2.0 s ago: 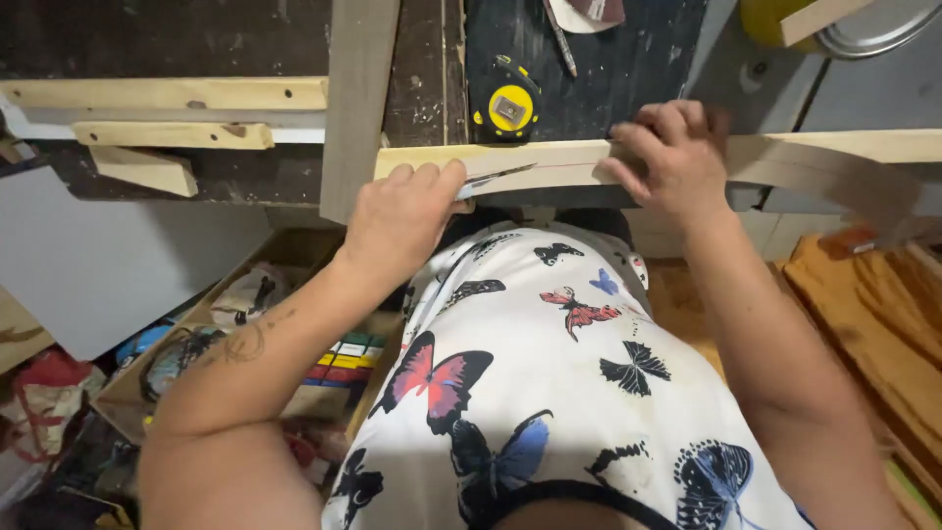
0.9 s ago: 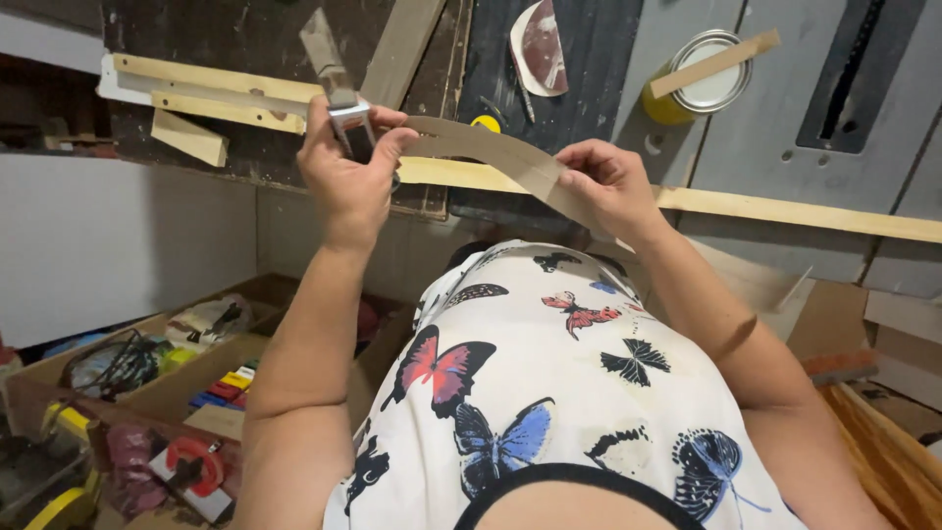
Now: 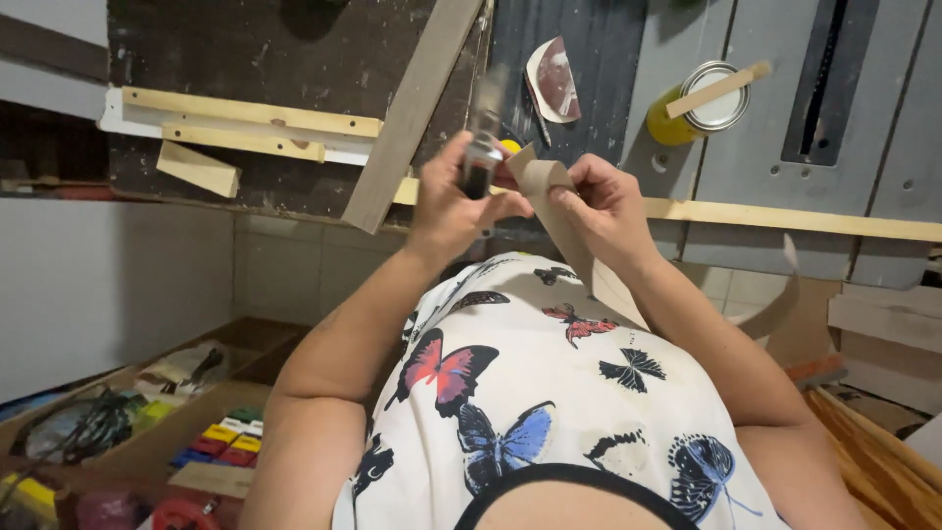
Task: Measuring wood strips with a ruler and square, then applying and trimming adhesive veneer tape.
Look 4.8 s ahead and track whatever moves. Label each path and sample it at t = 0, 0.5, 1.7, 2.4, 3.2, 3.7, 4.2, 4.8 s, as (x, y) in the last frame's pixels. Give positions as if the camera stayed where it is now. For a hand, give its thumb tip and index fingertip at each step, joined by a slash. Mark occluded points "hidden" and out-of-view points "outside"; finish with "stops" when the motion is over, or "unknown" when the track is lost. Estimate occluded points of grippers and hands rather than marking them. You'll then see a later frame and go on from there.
utility knife: (480, 155) (477, 149) (542, 193) (551, 181) (558, 188) (427, 139) (441, 130) (461, 118)
curled veneer tape strip: (603, 280) (547, 265) (796, 196) (690, 201) (690, 211) (688, 226) (679, 209) (690, 205)
left hand: (532, 207)/(502, 160) (522, 186)/(508, 171) (544, 223)/(540, 204) (539, 210)/(543, 193) (526, 189)/(541, 181) (451, 122)/(451, 139) (253, 207)/(333, 238) (512, 127)/(503, 129)
right hand: (551, 189)/(555, 192) (530, 180)/(532, 191) (837, 179)/(822, 180) (685, 207)/(707, 178) (611, 220)/(621, 194) (604, 234)/(619, 188) (606, 217)/(608, 181) (604, 206)/(617, 199)

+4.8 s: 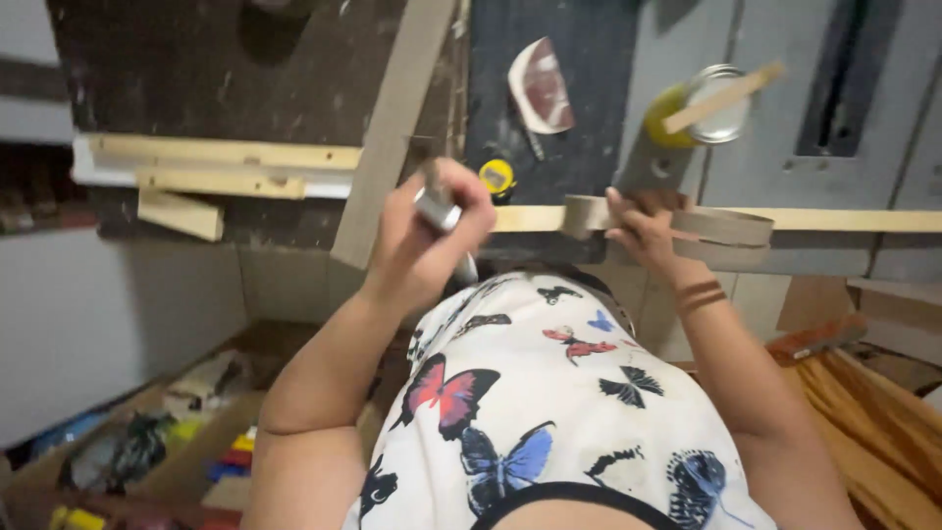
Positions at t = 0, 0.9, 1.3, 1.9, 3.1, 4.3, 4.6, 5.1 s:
utility knife: (439, 209) (462, 93) (468, 58) (524, 257) (441, 231) (488, 191) (427, 209) (437, 201)
curled veneer tape strip: (699, 228) (753, 227) (749, 221) (720, 215) (727, 224) (723, 218) stops
combination square with orange head: hidden hidden hidden (697, 253) (522, 231) (566, 226) (514, 225) (511, 221)
right hand: (606, 232)/(620, 221) (641, 221)/(647, 210) (640, 220)/(642, 204) (624, 241)/(617, 202) (619, 239)/(624, 198) (630, 232)/(635, 196) (620, 233)/(634, 199) (617, 227)/(623, 221)

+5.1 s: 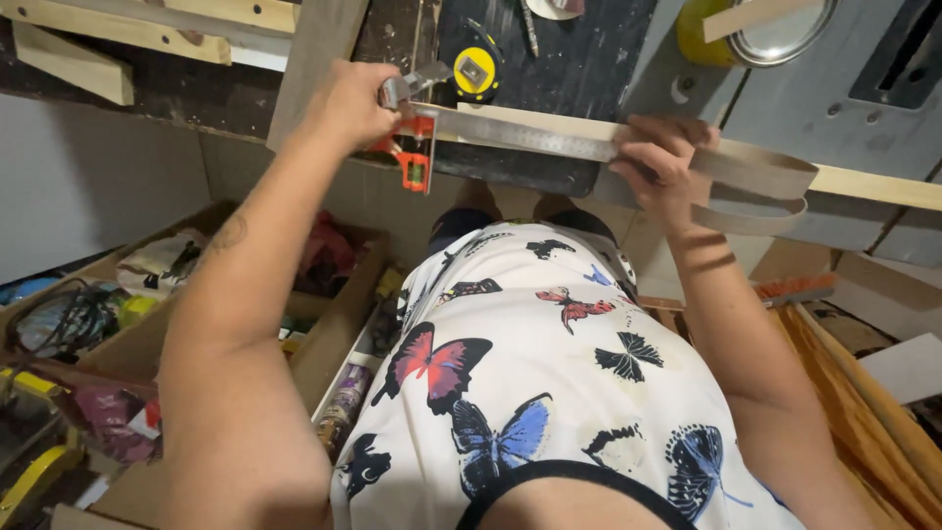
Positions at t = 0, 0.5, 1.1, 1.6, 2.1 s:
utility knife: (397, 91) (415, 137) (417, 156) (409, 146) (384, 127)
curled veneer tape strip: (729, 165) (707, 162) (699, 156) (694, 154) (699, 173)
left hand: (409, 117)/(399, 113) (402, 136)/(416, 115) (421, 151)/(422, 126) (417, 145)/(407, 120) (418, 132)/(378, 100)
right hand: (610, 158)/(619, 151) (617, 159)/(611, 154) (610, 152)/(589, 150) (634, 154)/(609, 158) (652, 164)/(671, 142)

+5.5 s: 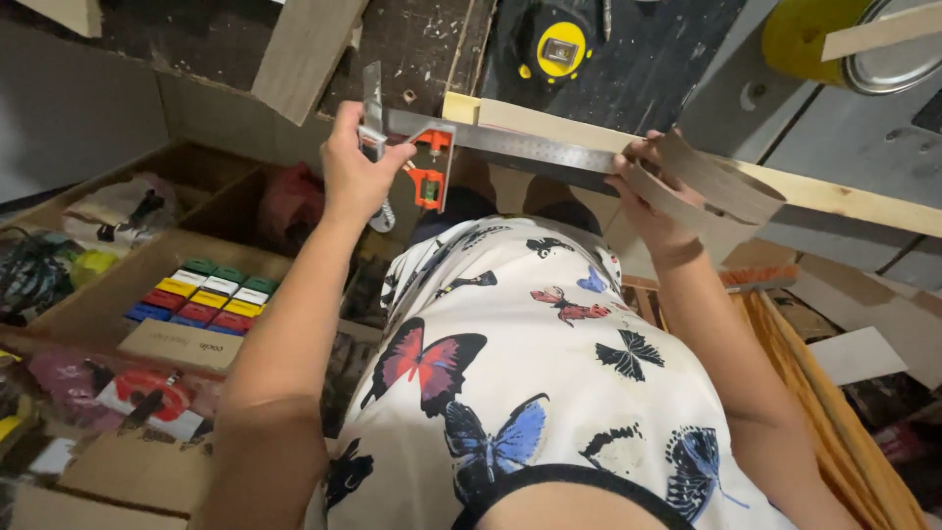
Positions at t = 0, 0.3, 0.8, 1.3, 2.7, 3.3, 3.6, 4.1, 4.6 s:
curled veneer tape strip: (706, 184) (732, 189) (732, 193) (728, 194) (716, 195) (716, 192) stops
left hand: (411, 151)/(378, 118) (406, 144)/(373, 113) (411, 136)/(384, 107) (406, 142)/(378, 111) (398, 141)/(366, 114) stops
right hand: (610, 172)/(614, 161) (614, 171)/(620, 161) (620, 182)/(633, 167) (612, 178)/(614, 164) (611, 168)/(630, 159) (608, 174)/(613, 169) (610, 171)/(614, 168) (607, 171)/(611, 162) (606, 169)/(610, 160)

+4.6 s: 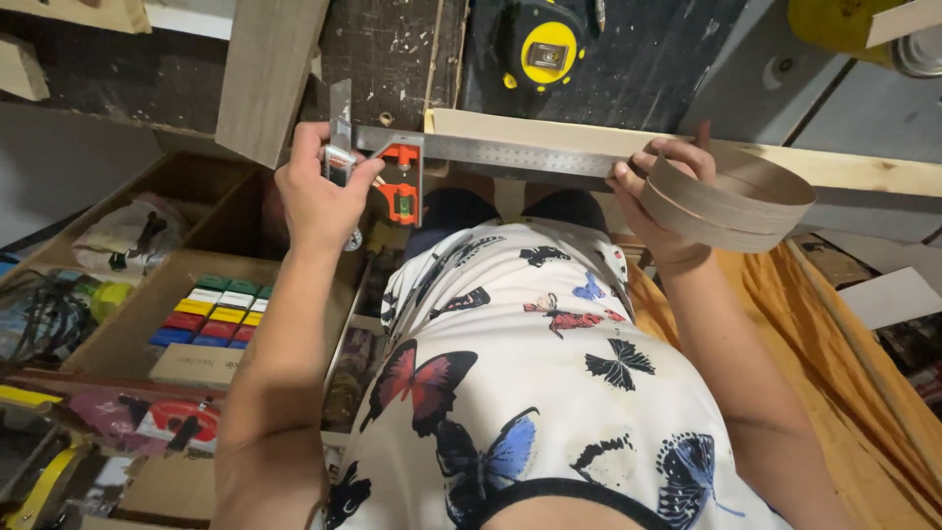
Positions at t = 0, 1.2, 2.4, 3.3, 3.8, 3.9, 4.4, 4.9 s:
curled veneer tape strip: (732, 191) (664, 188) (688, 175) (725, 185) stops
right hand: (612, 173)/(617, 165) (552, 224)/(564, 165) (629, 147)/(638, 140) (607, 180)/(634, 130) (613, 174)/(635, 131) (614, 176)/(635, 130) (612, 181)/(637, 126) (608, 187)/(636, 125)

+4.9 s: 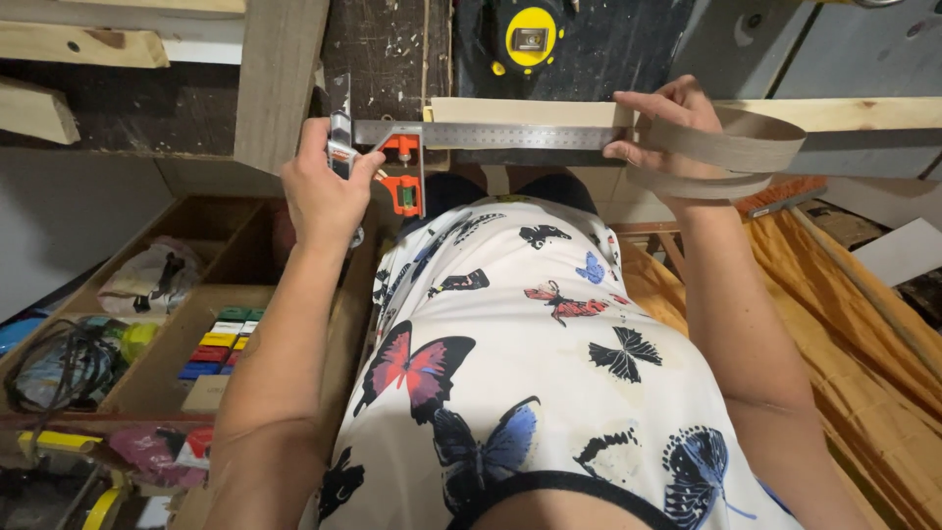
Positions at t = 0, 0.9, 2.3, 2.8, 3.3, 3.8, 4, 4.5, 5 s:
curled veneer tape strip: (717, 141) (717, 142) (659, 141) (660, 146) (656, 138) (655, 139) (653, 140) (658, 143) (661, 144)
combination square with orange head: (480, 135) (478, 136) (480, 132) (424, 129) (430, 125) (430, 120) (429, 120) (521, 128) (477, 128)
left hand: (378, 155)/(340, 137) (383, 156)/(344, 132) (453, 156)/(448, 116) (538, 133)/(545, 127) (538, 127)/(555, 123) (528, 129)/(543, 121) (517, 128)/(534, 119) (470, 130)/(491, 124) (424, 145)/(431, 125)
right hand: (603, 158)/(622, 97) (602, 153)/(623, 101) (562, 197)/(564, 134) (555, 207)/(572, 140) (546, 201)/(568, 135) (546, 205)/(567, 128) (545, 208)/(571, 128) (541, 204)/(574, 126) (535, 204)/(577, 127)

